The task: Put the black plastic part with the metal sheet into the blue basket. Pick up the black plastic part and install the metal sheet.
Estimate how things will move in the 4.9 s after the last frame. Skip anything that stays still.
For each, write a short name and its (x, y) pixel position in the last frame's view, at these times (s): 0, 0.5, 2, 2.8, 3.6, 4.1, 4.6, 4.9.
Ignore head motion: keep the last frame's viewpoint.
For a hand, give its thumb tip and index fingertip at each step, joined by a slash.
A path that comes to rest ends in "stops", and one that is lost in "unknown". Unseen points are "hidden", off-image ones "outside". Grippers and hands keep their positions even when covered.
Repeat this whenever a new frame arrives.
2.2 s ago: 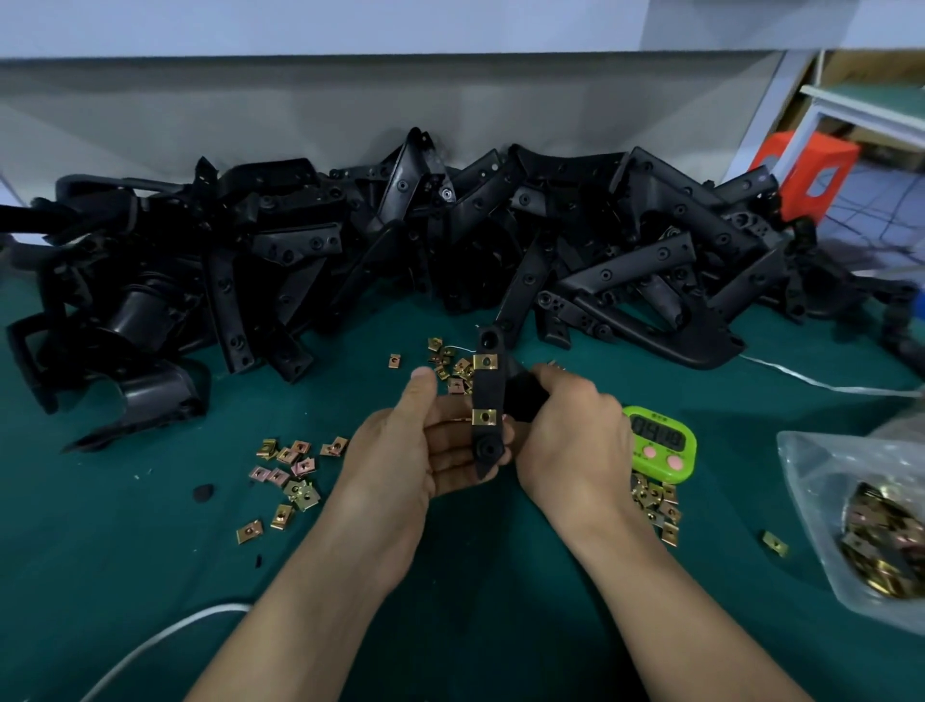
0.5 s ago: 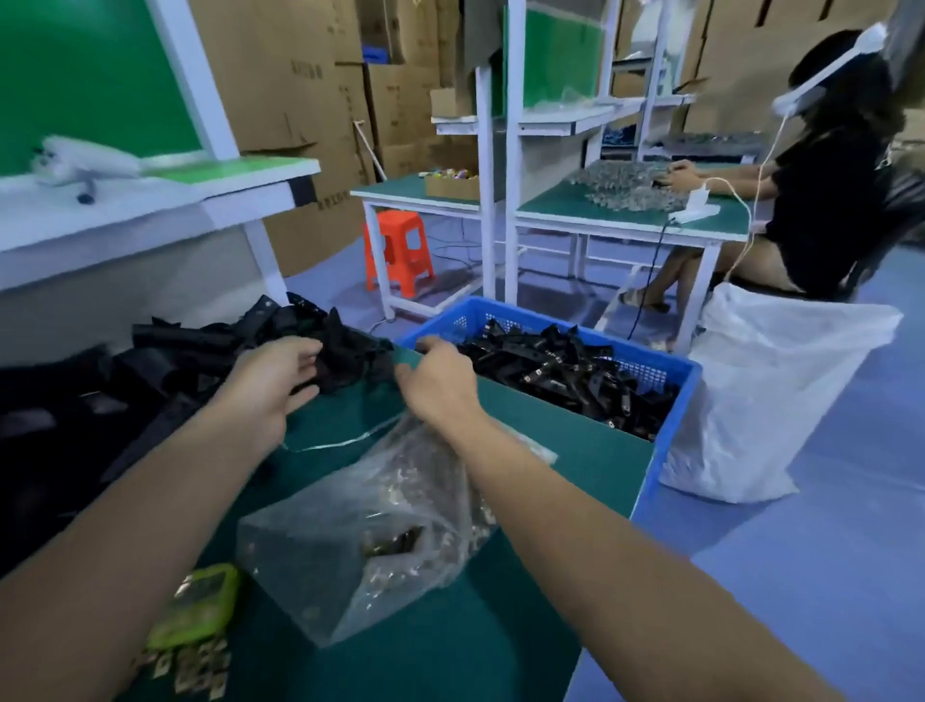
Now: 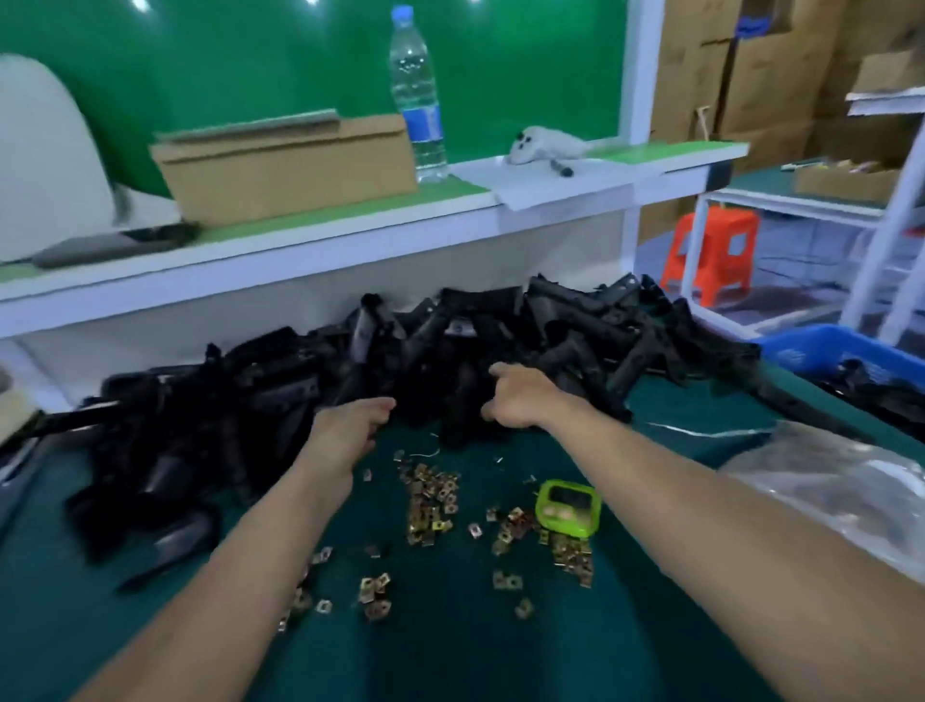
black plastic part: (462, 402) (448, 409) (396, 493) (433, 494) (427, 503) (416, 503) (405, 529) (413, 524)
left hand: (385, 414)/(398, 404) (371, 536)/(369, 506) (381, 501)/(364, 479) (403, 531)/(396, 482) (371, 505)/(379, 503) (388, 520)/(385, 492) (408, 535)/(406, 523) (401, 531)/(400, 514)
right hand: (485, 409)/(494, 375) (476, 438)/(453, 403) (391, 488)/(370, 483) (449, 516)/(451, 499) (445, 526)/(445, 500) (425, 519)/(441, 505) (409, 530)/(402, 533) (412, 528)/(409, 527)

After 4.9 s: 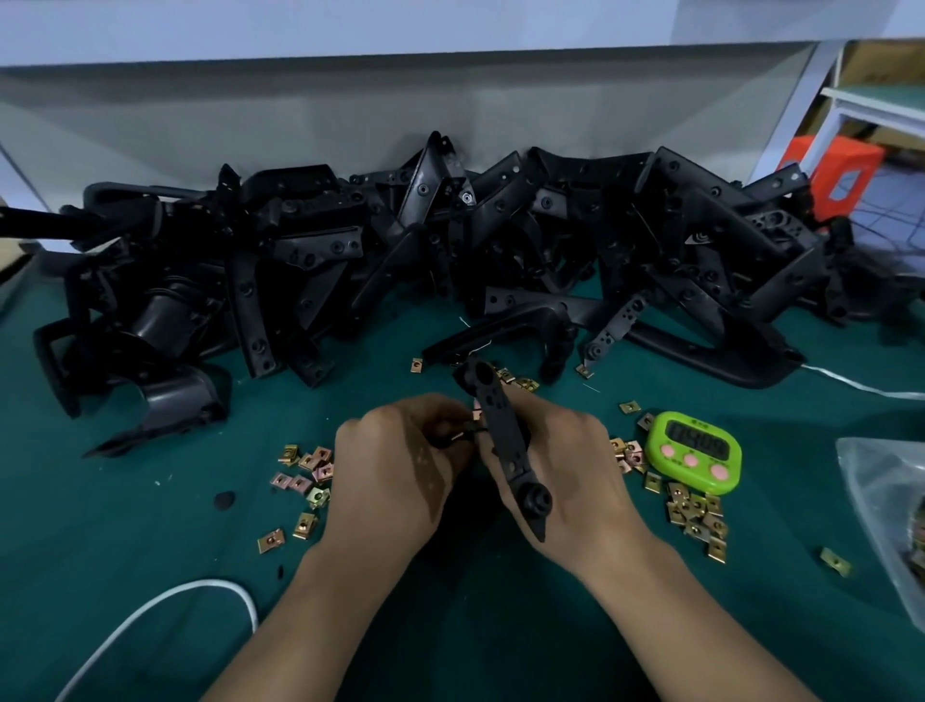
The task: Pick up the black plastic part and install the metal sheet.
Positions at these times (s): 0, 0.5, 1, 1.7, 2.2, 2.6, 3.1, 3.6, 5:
black plastic part: (504, 439) (531, 425) (537, 422) (531, 429) (536, 435) (531, 443) (521, 431) (565, 402) (544, 420)
small metal clip: (465, 431) (450, 391) (477, 412) (495, 418) (507, 424) (510, 428) (510, 407) (561, 364) (528, 384)
left hand: (473, 442)/(483, 422) (456, 399)/(453, 376) (487, 428)/(474, 400) (493, 407)/(490, 432) (506, 413)/(503, 432) (499, 377)/(520, 433) (498, 406)/(505, 413) (447, 397)/(469, 378) (487, 426)/(494, 395)
right hand: (494, 442)/(495, 442) (546, 436)/(539, 408) (549, 428)/(546, 409) (584, 437)/(551, 412) (588, 442)/(559, 429) (559, 451)/(541, 432) (540, 462)/(532, 422) (577, 438)/(572, 418) (564, 456)/(553, 431)

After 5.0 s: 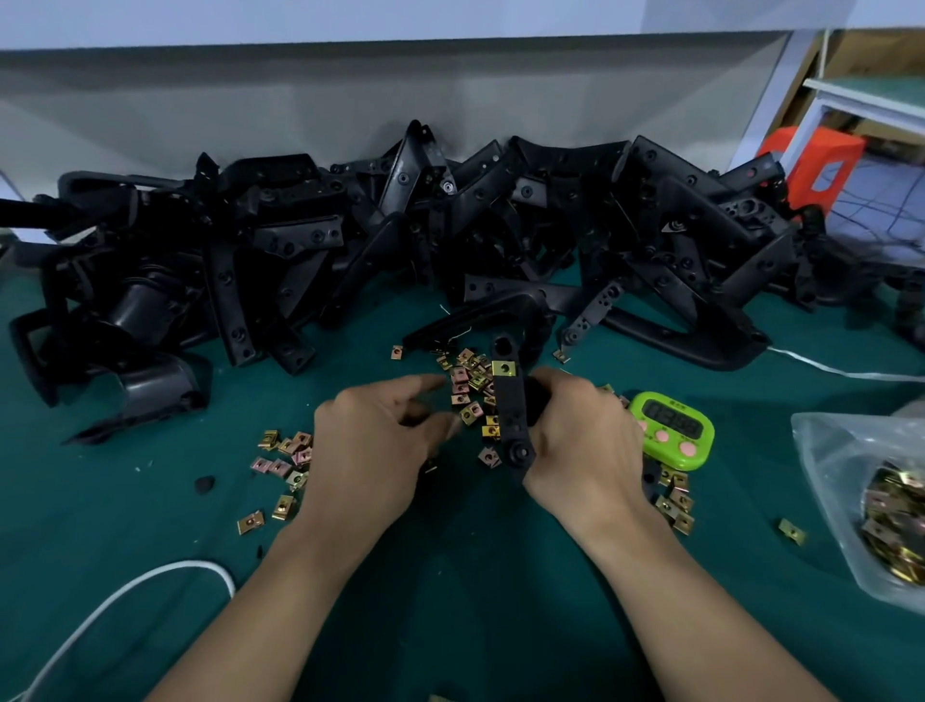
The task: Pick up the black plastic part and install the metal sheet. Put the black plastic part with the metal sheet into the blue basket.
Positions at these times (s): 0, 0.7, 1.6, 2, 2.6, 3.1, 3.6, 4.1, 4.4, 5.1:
black plastic part: (519, 402) (517, 405) (512, 411) (509, 414) (513, 417) (512, 415) (507, 411) (571, 423) outside outside
small metal clip: (503, 368) (501, 367) (493, 379) (489, 384) (489, 393) (490, 395) (485, 392) (547, 383) hidden hidden
small metal clip: hidden (464, 395) (482, 422) (487, 441) (488, 445) (496, 451) (506, 443) (554, 458) outside hidden
left hand: (462, 409)/(466, 376) (463, 395)/(466, 390) (481, 423)/(485, 426) (495, 452)/(488, 420) (487, 465)/(490, 429) (491, 475)/(503, 422) (512, 458)/(518, 413) (556, 375)/(565, 441) outside outside
right hand: (539, 438)/(527, 413) (526, 434)/(524, 408) (541, 438)/(530, 413) (537, 439)/(522, 400) (572, 417)/(548, 404) (570, 422)/(544, 404) (547, 420)/(536, 405) (608, 399)/(590, 394) outside outside

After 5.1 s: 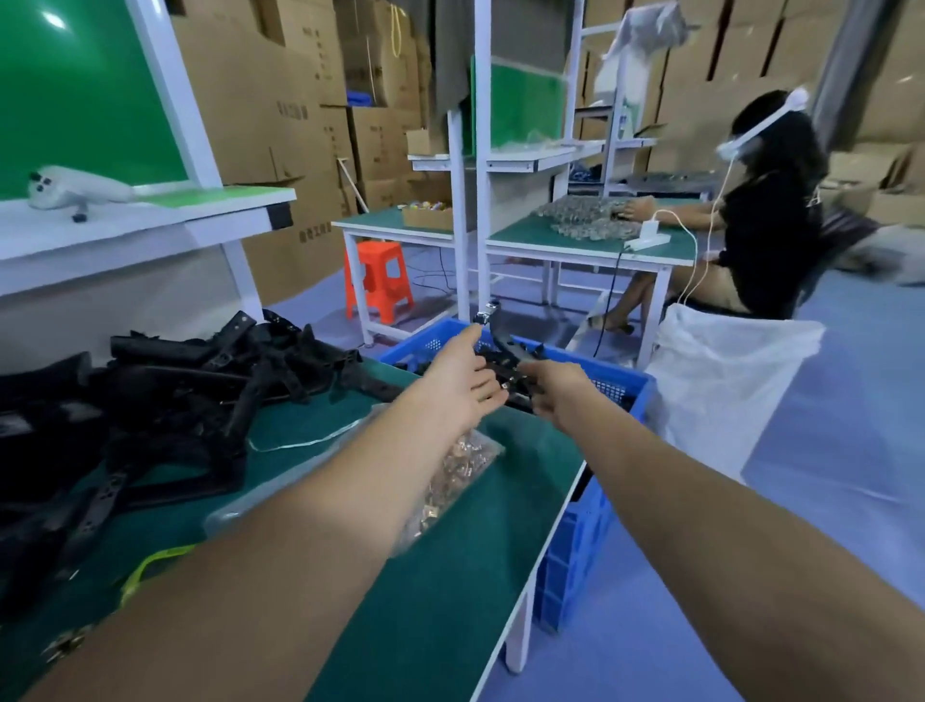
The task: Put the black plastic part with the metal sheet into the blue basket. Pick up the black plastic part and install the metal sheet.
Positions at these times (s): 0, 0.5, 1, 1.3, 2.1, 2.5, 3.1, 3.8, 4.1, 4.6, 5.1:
black plastic part: (182, 489) (182, 489) (156, 482) (119, 529) outside outside outside outside outside outside outside
left hand: (484, 331)/(490, 365) (122, 456)/(135, 439) outside outside outside outside outside outside outside outside outside
right hand: (520, 374)/(528, 375) (300, 422)/(288, 416) (184, 489)/(184, 475) (166, 512)/(156, 507) outside outside outside outside outside outside outside

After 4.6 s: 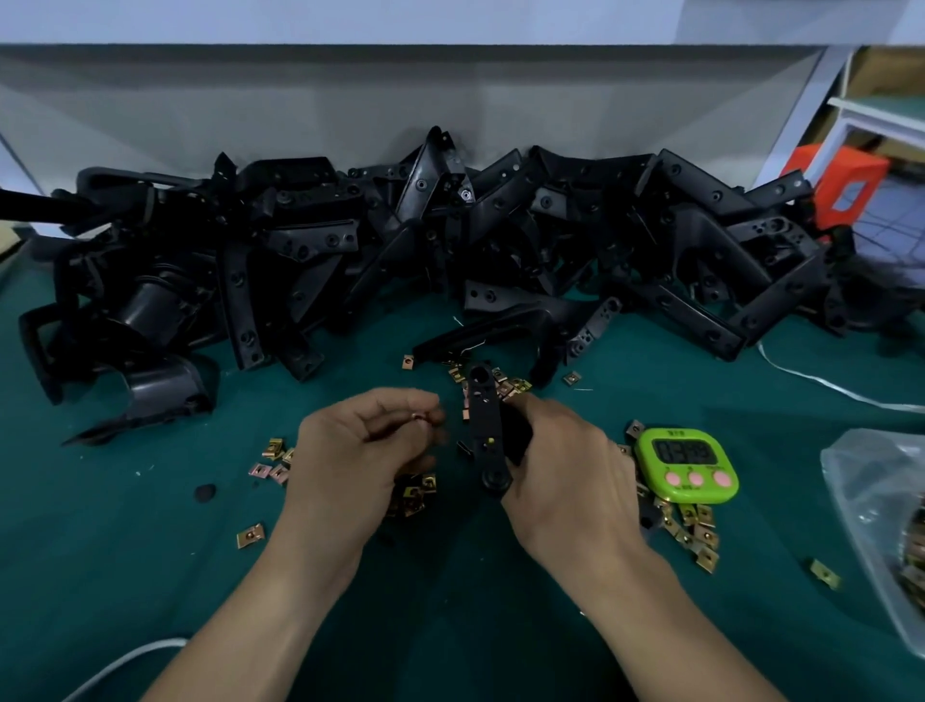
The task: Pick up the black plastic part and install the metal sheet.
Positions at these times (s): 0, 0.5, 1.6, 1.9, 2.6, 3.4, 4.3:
black plastic part: (497, 426) (502, 429) (494, 454) (493, 449) (477, 463) (523, 427) (521, 431)
small metal clip: (421, 418) (451, 423) (458, 441) (462, 427) (484, 408) (502, 392) (496, 393)
left hand: (426, 425)/(441, 401) (443, 425)/(442, 394) (457, 449)/(454, 441) (460, 432)/(457, 438) (460, 437)/(447, 463) (395, 463)/(410, 434) (455, 479)/(441, 463)
right hand: (506, 445)/(502, 425) (514, 444)/(513, 423) (545, 455)/(507, 425) (543, 454)/(503, 421) (500, 447)/(476, 421) (535, 446)/(518, 396) (540, 455)/(513, 401)

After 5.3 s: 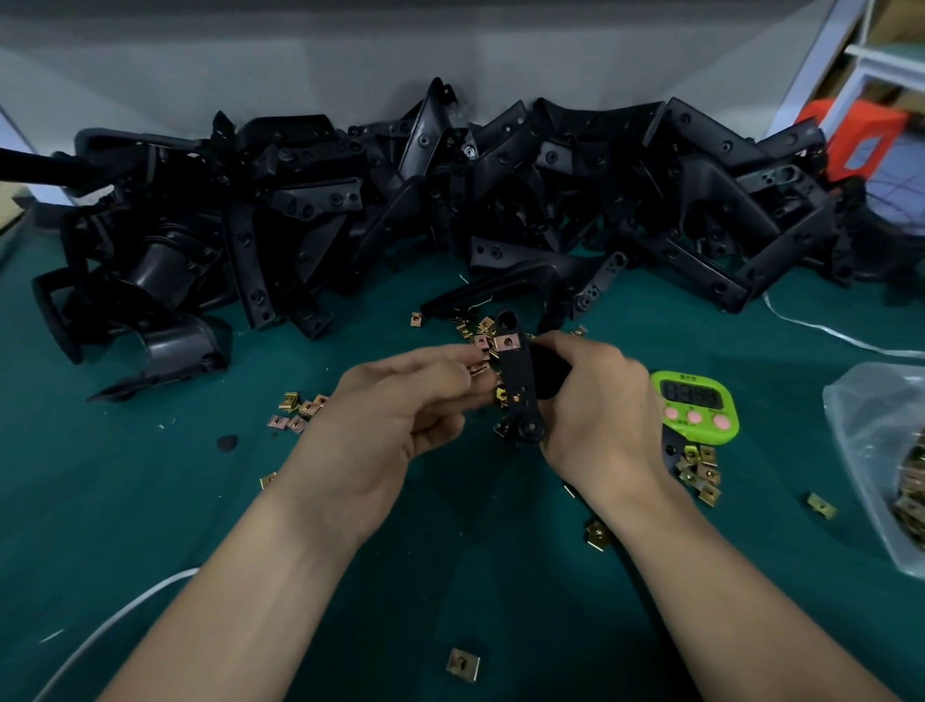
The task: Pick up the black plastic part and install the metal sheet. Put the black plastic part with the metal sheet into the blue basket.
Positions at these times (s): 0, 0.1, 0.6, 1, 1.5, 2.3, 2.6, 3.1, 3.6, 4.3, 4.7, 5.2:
black plastic part: (528, 378) (529, 378) (530, 376) (527, 379) (530, 371) (532, 375) (529, 381) (544, 347) (921, 360) outside hidden hidden
small metal clip: (506, 342) (507, 342) (507, 342) (505, 344) (512, 337) (509, 343) (507, 346) (516, 321) (858, 239) hidden hidden hidden
small metal clip: (478, 369) (476, 373) (499, 400) (494, 383) (502, 395) hidden hidden hidden hidden hidden hidden hidden
left hand: (468, 376)/(489, 347) (479, 394)/(485, 350) (503, 421)/(501, 398) (491, 371)/(497, 399) (493, 383)/(496, 415) (523, 381)/(529, 419) (530, 383)/(541, 426) (560, 393)/(602, 327) (869, 291)/(882, 231) outside outside (535, 237)/(568, 216)
right hand: (540, 409)/(521, 355) (545, 408)/(521, 353) (539, 405)/(522, 345) (549, 399)/(528, 353) (554, 390)/(536, 345) (545, 386)/(531, 350) (536, 395)/(526, 358) (568, 352)/(557, 334) outside outside outside (747, 235)/(741, 244)

